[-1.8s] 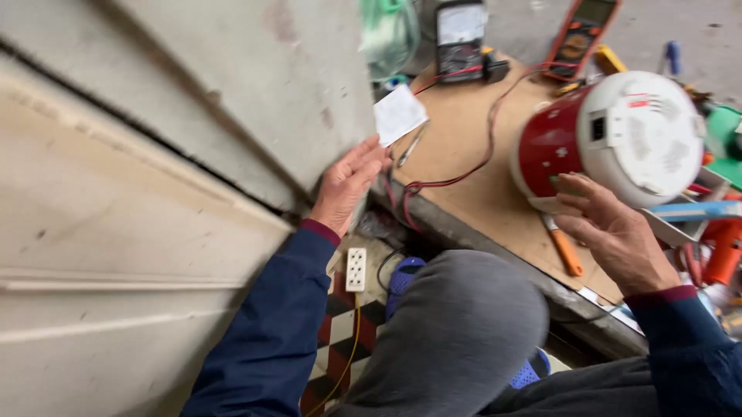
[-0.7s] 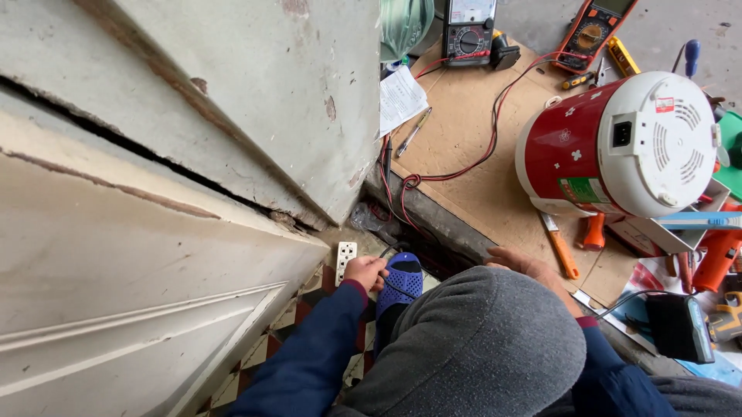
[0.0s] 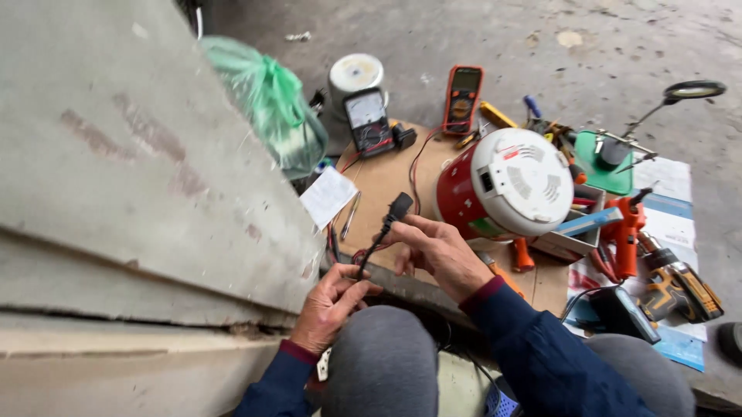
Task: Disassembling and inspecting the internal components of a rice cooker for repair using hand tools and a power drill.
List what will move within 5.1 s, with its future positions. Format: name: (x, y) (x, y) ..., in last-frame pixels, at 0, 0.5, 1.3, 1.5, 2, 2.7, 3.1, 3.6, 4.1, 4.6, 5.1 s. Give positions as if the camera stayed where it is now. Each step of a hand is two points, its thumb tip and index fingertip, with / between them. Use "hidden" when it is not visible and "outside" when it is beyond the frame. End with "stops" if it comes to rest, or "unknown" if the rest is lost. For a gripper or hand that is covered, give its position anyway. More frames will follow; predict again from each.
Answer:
red and white rice cooker: (504, 185) (504, 185) (501, 182) (500, 182) (502, 180) (504, 177) (504, 177) (491, 174) (428, 149) (435, 180) (459, 206)
black power cord: (376, 243) (408, 201) (423, 254) (425, 254) (436, 254) (402, 260) stops
left hand: (366, 284)/(366, 277) (408, 218)/(412, 186) (473, 183)/(471, 170) (475, 184)/(473, 172) (480, 184)/(477, 177) (458, 172)/(443, 157) (420, 182)/(421, 209) (439, 147)/(440, 180) (377, 124)/(372, 134) (396, 139)/(392, 137) (418, 194)/(401, 173)
right hand: (392, 227)/(378, 231) (410, 206)/(408, 219) (523, 141)/(552, 142) (523, 141)/(550, 142) (516, 143)/(546, 143) (553, 138)/(573, 144) (557, 139)/(569, 149) (530, 147)/(536, 154) (491, 156)/(484, 138) (497, 189)/(489, 183) (521, 173)/(499, 179)

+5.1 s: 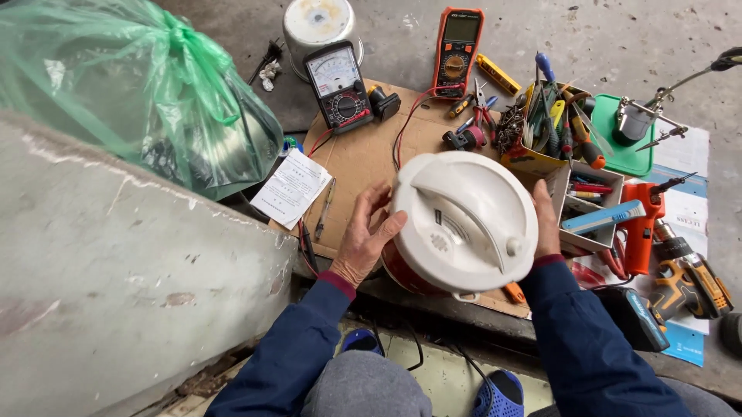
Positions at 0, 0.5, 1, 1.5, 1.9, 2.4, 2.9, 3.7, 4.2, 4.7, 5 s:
red and white rice cooker: (460, 224) (454, 249) (453, 243) (461, 240) (466, 279) (472, 284) (472, 273) (453, 255) (471, 247) (448, 235) (439, 207)
left hand: (410, 217)/(387, 180) (373, 242)/(374, 235) (384, 244)/(384, 241) (364, 239)/(382, 239) (386, 212)/(408, 213) (388, 243)/(404, 231) (394, 262)/(404, 249) (393, 262)/(394, 261) (410, 193)/(408, 203) (358, 237)/(372, 224) (385, 255)/(382, 244)
right hand: (540, 181)/(506, 177) (467, 220)/(496, 213) (439, 213)/(459, 224) (504, 200)/(534, 250) (538, 249)/(541, 287) (525, 266)/(531, 296) (511, 240)/(542, 284) (436, 240)/(470, 251) (540, 285)/(515, 287) (520, 211)/(497, 219) (510, 156)/(488, 172)

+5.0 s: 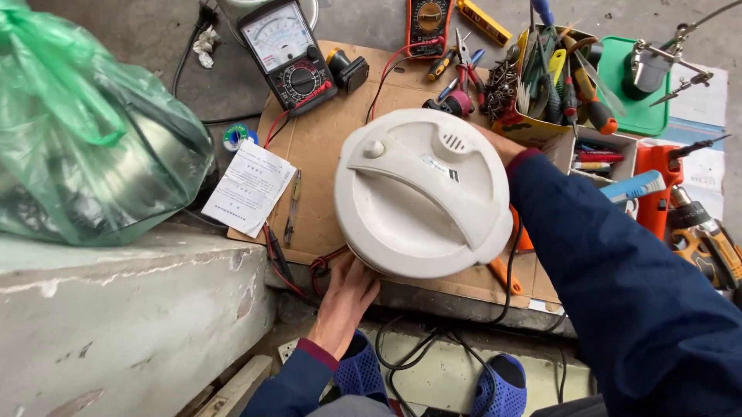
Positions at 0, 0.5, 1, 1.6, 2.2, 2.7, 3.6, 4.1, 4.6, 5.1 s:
black power cord: (446, 330) (446, 330) (446, 330) (446, 330) (446, 330) (440, 336) (449, 398) outside outside (466, 346)
left hand: (362, 262)/(360, 242) (345, 274)/(348, 256) (344, 353)/(340, 322) (302, 370)/(331, 357) (332, 387)/(345, 380) (336, 379)/(345, 368) (382, 396)/(391, 400) outside/(482, 344) outside (283, 389)/(285, 380)
right hand: (503, 123)/(478, 142) (541, 114)/(498, 135) outside/(692, 364) (530, 347)/(527, 343) (496, 361)/(486, 355) (492, 363)/(490, 357) (561, 397)/outside outside (546, 403)/(539, 400) (581, 382)/(575, 384)

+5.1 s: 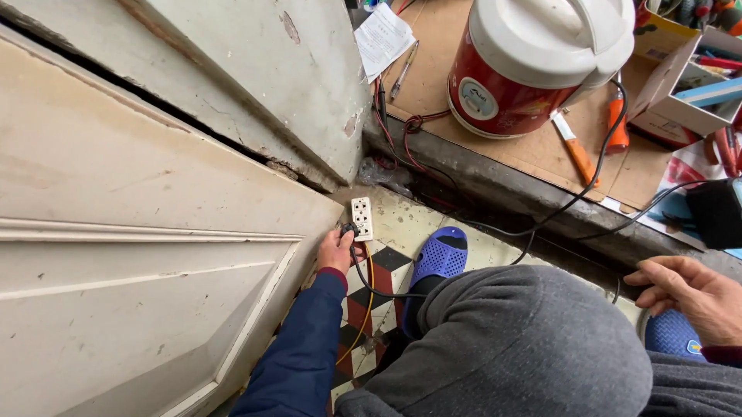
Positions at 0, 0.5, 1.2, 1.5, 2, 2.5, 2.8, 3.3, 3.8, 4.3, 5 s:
red and white rice cooker: (537, 58) (537, 58) (537, 58) (537, 58) (537, 58) (537, 58) (537, 58) (532, 43) stops
black power cord: (527, 237) (529, 238) (531, 237) (537, 228) stops
left hand: (350, 232)/(351, 231) (352, 233)/(347, 231) (362, 236)/(354, 237) (366, 233)/(356, 232) (372, 233)/(358, 229) (369, 232)/(358, 231) (406, 178)/(400, 171) (470, 108)/(450, 94) (472, 101)/(448, 96) (472, 104)/(449, 98) (470, 107)/(452, 96)
right hand: (648, 263)/(638, 271) (647, 265)/(639, 274) (646, 275)/(636, 279) (645, 278)/(635, 283) (647, 291)/(637, 296) (655, 294)/(643, 298) outside (584, 61)/outside (576, 48)/outside stops

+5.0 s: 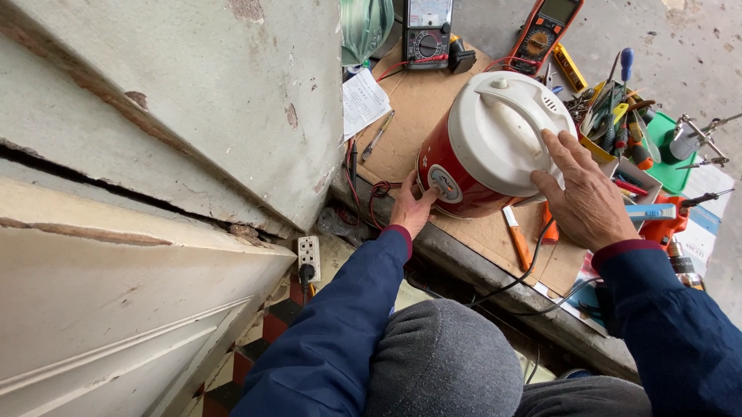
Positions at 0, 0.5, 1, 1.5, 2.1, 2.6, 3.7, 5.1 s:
black power cord: (485, 299) (485, 299) (485, 299) (485, 299) (480, 301) (473, 301) (463, 306) (520, 313)
left hand: (437, 188)/(419, 169) (438, 187)/(415, 170) (436, 186)/(416, 169) (414, 212)/(404, 191) (315, 274)/(307, 272) (340, 297)/(347, 291) (331, 278)/(328, 258) (502, 127)/(458, 107)
right hand: (536, 175)/(546, 130) (535, 172)/(545, 127) (534, 173)/(544, 128) (536, 175)/(547, 128) (543, 197)/(564, 148) (598, 249)/(614, 207) (548, 268)/(539, 244) (529, 210)/(539, 175)

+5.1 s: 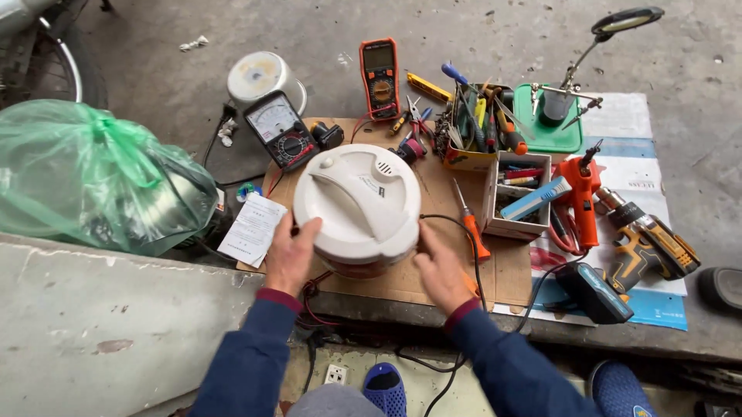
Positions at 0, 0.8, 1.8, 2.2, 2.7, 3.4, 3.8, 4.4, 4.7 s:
red and white rice cooker: (357, 208) (350, 196) (322, 213) (322, 223) (326, 219) (327, 226) (327, 227) (357, 205) (373, 215)
black power cord: (454, 365) (445, 370) (413, 374) (415, 379) (423, 387) (447, 388) stops
left hand: (327, 218)/(302, 207) (398, 244)/(380, 188) (345, 270)/(343, 224) (347, 276)/(350, 241) (349, 277)/(355, 241) (312, 397)/(302, 377) (310, 294)/(313, 290) (300, 282)/(314, 277) (299, 294)/(305, 280)
right hand: (417, 258)/(416, 216) (409, 238)/(409, 233) (367, 279)/(378, 275) (376, 286)/(383, 280) (388, 314)/(404, 311) (341, 345)/(346, 344) (289, 238)/(334, 195) (372, 180)/(399, 171) (414, 193)/(419, 213)

